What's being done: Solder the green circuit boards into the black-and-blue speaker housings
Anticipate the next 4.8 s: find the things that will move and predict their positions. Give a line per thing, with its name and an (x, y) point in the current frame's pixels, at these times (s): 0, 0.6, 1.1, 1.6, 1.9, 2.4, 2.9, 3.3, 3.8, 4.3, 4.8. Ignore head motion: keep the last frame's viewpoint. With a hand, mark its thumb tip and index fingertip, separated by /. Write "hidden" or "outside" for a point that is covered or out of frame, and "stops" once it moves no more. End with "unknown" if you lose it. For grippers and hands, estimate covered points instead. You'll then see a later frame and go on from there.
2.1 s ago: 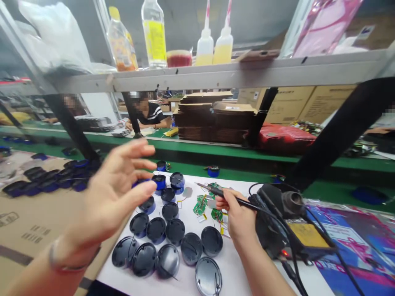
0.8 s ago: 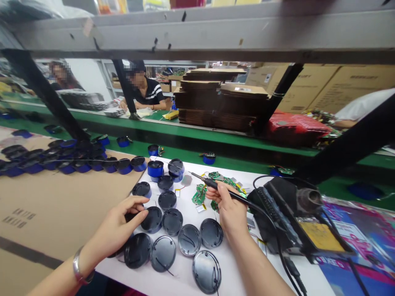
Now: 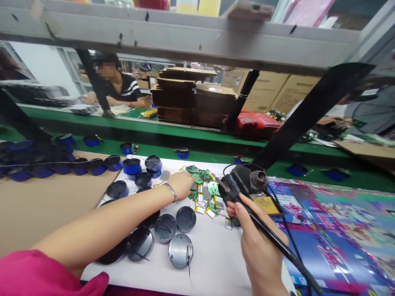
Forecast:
black soldering iron: (253, 218) (233, 226) (235, 250) (251, 254) (250, 255) (246, 253) (248, 255) (223, 266) (233, 253) (229, 252) (225, 259)
green circuit board: hidden (189, 190) (197, 211) (216, 224) (217, 224) (214, 223) (216, 224) (197, 241) (196, 246) (197, 247) (195, 244)
black-and-blue speaker housing: (180, 251) (180, 251) (180, 251) (194, 253) (196, 253) (196, 241) (197, 243) (193, 247) stops
left hand: (189, 191)/(193, 187) (187, 192)/(192, 184) (190, 220)/(189, 200) (207, 277)/(198, 232) (196, 248)/(199, 252) (206, 253)/(205, 242) (197, 234)/(198, 243) (189, 238)/(191, 241) (196, 236)/(199, 242) (195, 237)/(199, 243) (191, 238)/(193, 247)
right hand: (237, 205)/(240, 195) (210, 207)/(213, 196) (210, 221)/(210, 211) (226, 235)/(230, 225) (227, 238)/(230, 225) (224, 237)/(227, 226) (225, 239)/(228, 229) (205, 257)/(206, 246) (211, 246)/(213, 233) (208, 245)/(212, 231) (207, 253)/(205, 237)

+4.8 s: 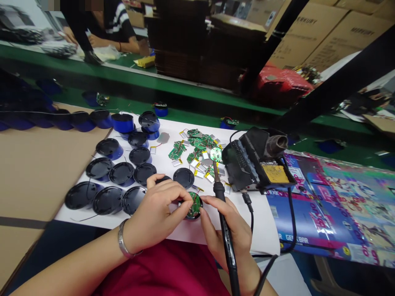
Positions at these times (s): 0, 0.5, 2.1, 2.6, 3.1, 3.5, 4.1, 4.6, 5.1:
black soldering iron: (224, 220) (219, 225) (245, 267) (241, 269) (260, 258) (235, 235) (219, 235) (218, 235) (268, 219)
left hand: (190, 199)/(190, 208) (190, 213)/(192, 222) (192, 214)/(193, 223) (191, 214)/(192, 223) (191, 214)/(193, 223) (192, 213)/(193, 222) (185, 213)/(190, 221) (184, 212)/(189, 220) (182, 212)/(184, 219)
right hand: (205, 213)/(205, 200) (205, 217)/(200, 205) (239, 258)/(249, 265) (232, 257)/(240, 270) (250, 253)/(251, 243) (218, 221)/(215, 209) (204, 224)/(201, 216) (203, 222)/(200, 215) (252, 208)/(250, 201)

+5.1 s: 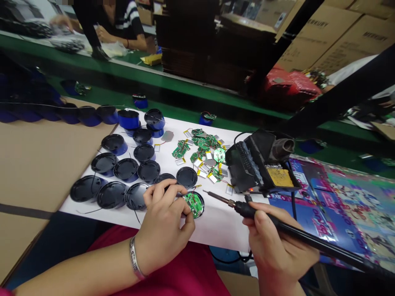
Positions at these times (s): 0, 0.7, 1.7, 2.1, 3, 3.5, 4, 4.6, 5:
black soldering iron: (272, 222) (259, 238) (251, 242) (253, 244) (250, 246) (253, 244) (256, 224) (224, 233) (225, 232)
left hand: (184, 210)/(186, 218) (185, 212)/(186, 217) (185, 212)/(187, 217) (185, 212)/(186, 217) (185, 211)/(187, 218) (185, 212)/(187, 219) (185, 212)/(186, 218) (190, 212)/(189, 214) (193, 214)/(190, 206)
right hand: (255, 210)/(254, 203) (237, 229)/(247, 229) (233, 233)/(242, 236) (233, 234)/(244, 240) (231, 239)/(242, 242) (235, 238)/(245, 238) (238, 216)/(241, 202) (211, 221)/(209, 211) (211, 219)/(208, 210)

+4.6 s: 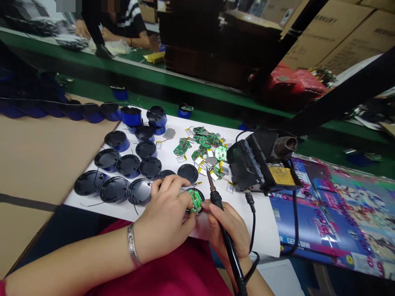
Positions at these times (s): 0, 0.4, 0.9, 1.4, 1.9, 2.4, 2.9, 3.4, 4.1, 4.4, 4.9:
black soldering iron: (224, 229) (225, 228) (239, 220) (240, 214) (232, 201) (260, 191) (237, 155) (236, 154) (225, 146) (221, 145) (220, 145)
green circuit board: (195, 201) (196, 202) (199, 203) (227, 143) (213, 98) (185, 85) stops
black-and-blue speaker housing: (194, 201) (195, 202) (196, 203) (212, 148) (203, 101) (180, 90) stops
thin solder wire: (83, 104) (83, 104) (83, 104) (83, 104) (83, 104) (76, 98) (71, 104) (76, 101) (74, 108) stops
left hand: (191, 208)/(190, 211) (193, 210)/(191, 203) (197, 214)/(195, 191) (211, 159)/(211, 138) (210, 103)/(207, 95) (170, 94)/(168, 93) (142, 109)/(141, 104) (147, 99)/(150, 101) (150, 111)/(156, 115) stops
right hand: (211, 217)/(209, 207) (211, 215)/(208, 206) (223, 207)/(226, 198) (228, 209)/(231, 198) (229, 205)/(230, 191) (248, 178)/(252, 165) (231, 144)/(228, 140) (231, 145)/(226, 143) (217, 137)/(214, 135) (215, 137)/(211, 136) (213, 136)/(210, 135)

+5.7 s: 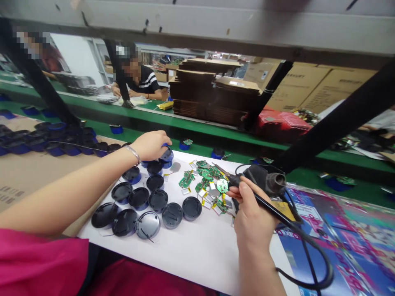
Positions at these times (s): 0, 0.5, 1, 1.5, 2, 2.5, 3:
black soldering iron: (253, 194) (269, 210) (261, 207) (247, 209) (250, 215) (251, 226) (234, 240)
green circuit board: hidden hidden hidden (208, 186) (220, 189) (221, 193) (207, 211)
black-and-blue speaker housing: (191, 208) (191, 208) (191, 208) (191, 208) (191, 208) (195, 216) (194, 220)
left hand: (167, 149)/(171, 147) (209, 184)/(202, 182) (207, 184)/(200, 183) (200, 179)/(205, 181) (205, 186)/(203, 177) (191, 225)/(199, 209) (192, 226)/(195, 229)
right hand: (242, 180)/(241, 178) (256, 193)/(257, 184) (249, 193)/(248, 183) (229, 193)/(230, 185) (226, 197)/(231, 189) (228, 202)/(233, 193) (216, 216)/(217, 207)

